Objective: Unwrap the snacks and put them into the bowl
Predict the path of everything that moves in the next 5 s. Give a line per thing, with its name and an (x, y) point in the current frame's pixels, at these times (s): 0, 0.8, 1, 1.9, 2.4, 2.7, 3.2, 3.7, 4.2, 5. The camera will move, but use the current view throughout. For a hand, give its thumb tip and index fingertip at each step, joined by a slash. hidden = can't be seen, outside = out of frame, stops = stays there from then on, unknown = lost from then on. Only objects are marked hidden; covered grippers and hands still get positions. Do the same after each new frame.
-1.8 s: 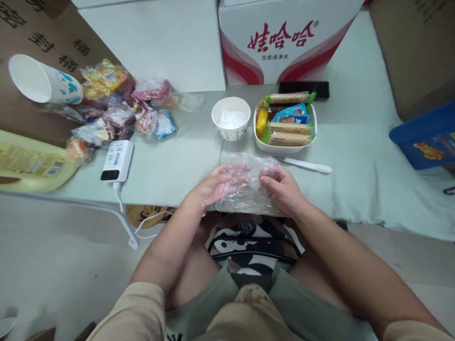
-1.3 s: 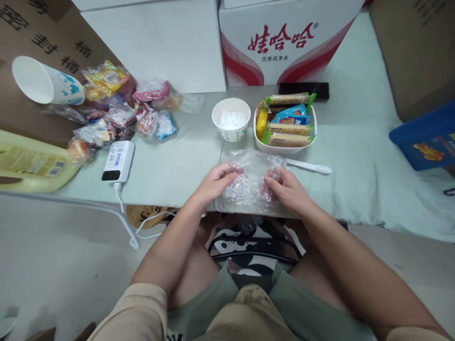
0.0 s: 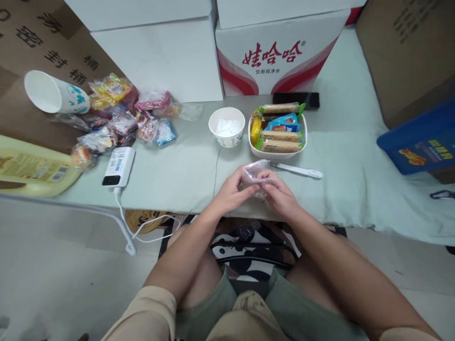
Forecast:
clear plastic wrap: (255, 174) (227, 123) (230, 122) (215, 117) (215, 117) (215, 117) (215, 117) (215, 117) (215, 117) hidden
white container of snacks: (278, 132) (278, 132) (278, 132) (278, 132) (297, 131) (367, 125) (368, 120) (352, 88) (340, 40) hidden
left hand: (260, 187)/(259, 170) (231, 129)/(231, 129) (237, 126)/(231, 130) (246, 131)/(244, 126) (275, 143)/(271, 133) (328, 137)/(323, 124) (281, 163)/(278, 163) (258, 163)/(260, 164) (259, 158)/(265, 160) (218, 173)/(226, 172)
right hand: (260, 182)/(255, 184) (262, 170)/(258, 176) (264, 169)/(260, 175) (301, 156)/(300, 142) (312, 158)/(314, 148) (343, 158)/(379, 141) (320, 163)/(337, 143) (325, 130)/(348, 107) (320, 112)/(323, 93) (134, 138)/(121, 134)

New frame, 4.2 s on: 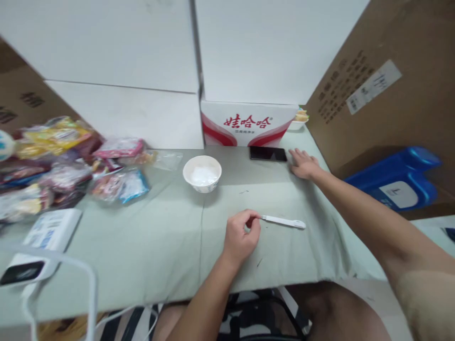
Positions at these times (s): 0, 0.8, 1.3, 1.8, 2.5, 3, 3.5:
pink plastic bowl: (70, 147) (70, 147) (76, 149) (54, 147) (35, 159) outside (261, 166)
left hand: (256, 220)/(262, 222) (213, 243)/(221, 239) (194, 246)/(202, 233) unknown
right hand: (293, 165)/(292, 150) (97, 204)/(77, 199) (59, 170)/(66, 167) (12, 168)/(51, 162) (8, 162)/(12, 164) outside (268, 244)/(265, 232)

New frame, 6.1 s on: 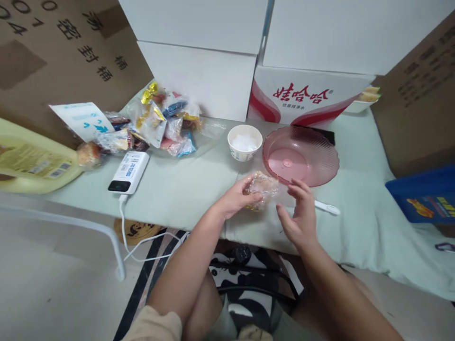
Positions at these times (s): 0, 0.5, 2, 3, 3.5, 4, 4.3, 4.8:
yellow snack packet: (261, 188) (256, 185) (249, 186) (267, 207) (266, 204) (273, 193) (278, 196) (270, 217)
clear plastic wrap: (263, 189) (258, 186) (251, 186) (266, 203) (266, 202) (273, 193) (275, 194) (264, 242)
white utility knife: (323, 206) (323, 206) (305, 201) (311, 203) stops
left hand: (268, 199)/(266, 177) (250, 181)/(245, 170) (247, 189)/(243, 168) (255, 186)/(249, 188) (246, 181)/(239, 183) unknown
right hand: (275, 206)/(282, 187) (288, 203)/(288, 194) (310, 208)/(306, 203) (287, 214)/(284, 203) (302, 212)/(296, 213) (299, 207)/(304, 203) (314, 212)/(309, 213) (296, 223)/(288, 207)

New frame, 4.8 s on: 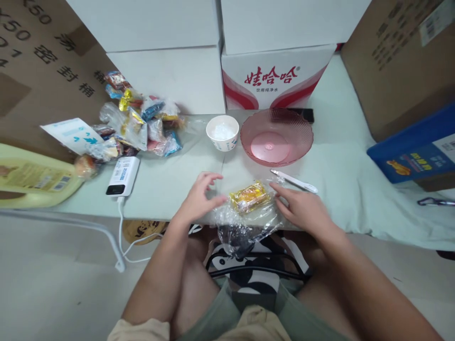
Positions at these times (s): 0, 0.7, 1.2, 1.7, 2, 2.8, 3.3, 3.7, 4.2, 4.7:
yellow snack packet: (249, 197) (254, 190) (260, 188) (263, 138) stops
clear plastic wrap: (245, 220) (248, 213) (223, 210) (228, 205) (225, 206) (235, 202) (237, 214) (237, 213) (241, 217) (239, 219)
left hand: (227, 198)/(224, 182) (244, 196)/(244, 197) (223, 179)/(224, 183) (221, 175)/(220, 178) (223, 178)/(226, 179) (214, 181)/(215, 179) (219, 217)/(234, 193) (215, 207)/(224, 194) (220, 184)/(217, 186) (224, 178)/(218, 181)
right hand: (277, 200)/(270, 187) (255, 202)/(256, 184) (254, 202)/(253, 193) (283, 132)/(287, 129) (253, 205)/(241, 196) (266, 203)/(267, 190) (259, 203)/(246, 189) (266, 197)/(260, 188) (269, 190)/(272, 194) (268, 197)/(265, 190)

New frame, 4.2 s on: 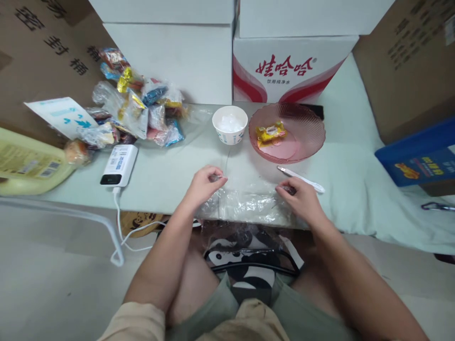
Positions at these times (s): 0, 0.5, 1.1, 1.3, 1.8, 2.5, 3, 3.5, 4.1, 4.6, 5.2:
clear plastic wrap: (247, 213) (247, 215) (253, 220) (251, 220) (246, 219) (243, 207) (244, 205) (248, 201) (249, 191) (251, 205) (252, 222)
left hand: (226, 179)/(222, 181) (232, 172)/(224, 176) (230, 172)/(222, 174) (229, 172)/(222, 174) (231, 171)/(223, 173) (224, 202)/(229, 186) (216, 195)/(219, 184) (218, 192)/(219, 191) (212, 165)/(210, 171) (242, 185)/(234, 191) (233, 177)/(226, 173)
right hand: (277, 187)/(279, 191) (278, 194)/(273, 187) (295, 176)/(303, 172) (291, 177)/(297, 173) (295, 194)/(291, 193) (271, 215)/(256, 200) (275, 210)/(271, 194) (299, 185)/(296, 188) (286, 190)/(290, 172) (269, 197)/(265, 176) (245, 209)/(252, 208)

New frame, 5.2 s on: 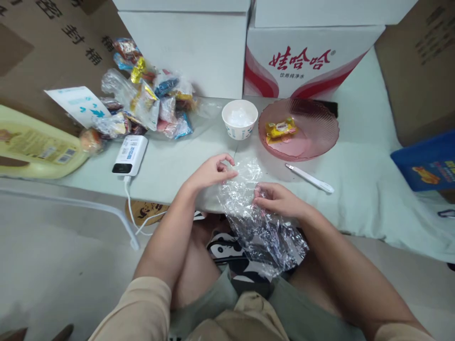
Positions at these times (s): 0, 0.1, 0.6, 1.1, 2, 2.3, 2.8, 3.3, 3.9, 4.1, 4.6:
clear plastic wrap: (257, 216) (254, 213) (253, 183) (257, 183) (257, 192) (259, 173) (261, 183) (259, 174) (267, 184) (286, 180) hidden
left hand: (240, 170)/(233, 167) (231, 160)/(226, 157) (249, 174)/(249, 173) (244, 176)/(243, 173) (246, 175)/(242, 154) (254, 173)/(250, 172) (242, 172)/(247, 173) (239, 173)/(238, 157) (272, 191)/(266, 185) (269, 190)/(260, 177) (255, 183)/(249, 179)
right hand: (251, 203)/(258, 202) (252, 203)/(259, 202) (268, 181)/(267, 176) (279, 179)/(274, 181) (267, 183)/(269, 177) (275, 173)/(271, 169) (286, 177)/(275, 176) (276, 178)/(281, 174) (268, 188)/(273, 182) (281, 189)/(289, 189) (299, 120)/(305, 119)

